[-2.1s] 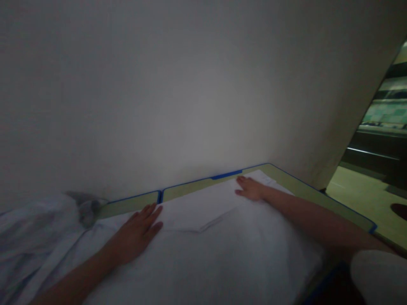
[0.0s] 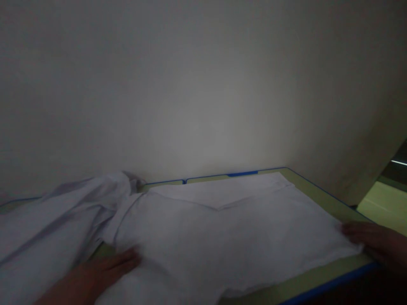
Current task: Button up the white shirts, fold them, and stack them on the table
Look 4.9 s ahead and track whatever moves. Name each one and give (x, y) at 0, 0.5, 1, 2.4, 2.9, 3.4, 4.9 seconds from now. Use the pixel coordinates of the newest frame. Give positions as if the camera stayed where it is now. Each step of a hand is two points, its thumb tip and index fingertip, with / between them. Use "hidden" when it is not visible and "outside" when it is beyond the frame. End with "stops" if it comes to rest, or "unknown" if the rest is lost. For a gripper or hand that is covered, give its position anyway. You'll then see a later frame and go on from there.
white button-up shirt: (219, 237) (211, 211) (203, 214) (204, 206) (208, 201) (217, 202) (200, 214)

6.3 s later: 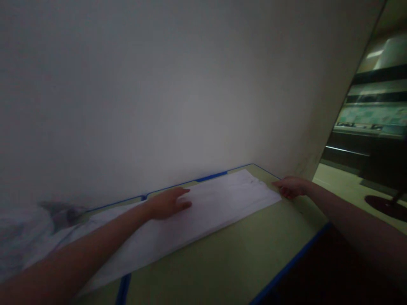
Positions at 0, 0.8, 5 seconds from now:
white button-up shirt: (184, 219) (226, 212) (208, 249)
right hand: (271, 184)/(279, 190) (278, 190)/(272, 187) (206, 199)/(206, 199)

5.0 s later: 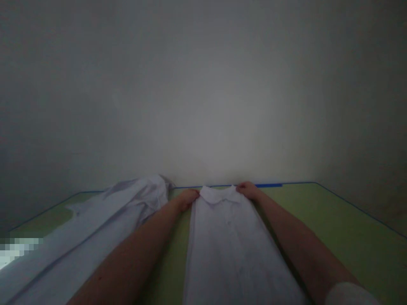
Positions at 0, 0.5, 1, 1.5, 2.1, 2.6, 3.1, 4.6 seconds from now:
white button-up shirt: (232, 250) (234, 247) (234, 245) (232, 242) (313, 231) (361, 203) (370, 201) (351, 209)
white button-up shirt: (92, 233) (92, 233) (92, 233) (92, 233) (92, 233) (92, 233) (92, 233) (134, 245)
right hand: (237, 191)/(237, 191) (245, 194)/(249, 198) unknown

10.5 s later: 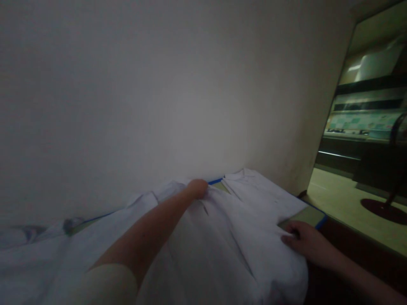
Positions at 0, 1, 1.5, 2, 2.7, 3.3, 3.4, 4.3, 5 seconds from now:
white button-up shirt: (194, 250) (177, 264) (179, 259) (180, 257) (163, 283) (163, 263) (164, 262) (160, 260) (159, 263)
right hand: (285, 236)/(288, 236) (283, 287)/(281, 273) (306, 177)/(303, 179) unknown

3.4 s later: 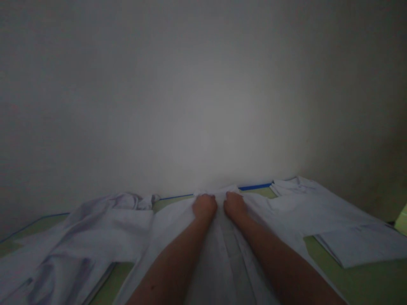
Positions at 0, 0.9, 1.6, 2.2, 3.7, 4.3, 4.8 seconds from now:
white button-up shirt: (223, 252) (221, 250) (219, 252) (218, 254) (214, 259) (212, 264) (209, 266)
left hand: (212, 198)/(208, 201) (214, 198)/(215, 198) (211, 197)/(211, 198) (210, 197)/(210, 196) (208, 200)/(208, 202) (207, 204)/(207, 207) (205, 205)/(205, 206)
right hand: (228, 201)/(228, 201) (219, 195)/(217, 194) (219, 194)/(217, 194) (216, 196)/(213, 196) (211, 201)/(211, 204) (211, 204)/(210, 206) (208, 205)/(209, 208)

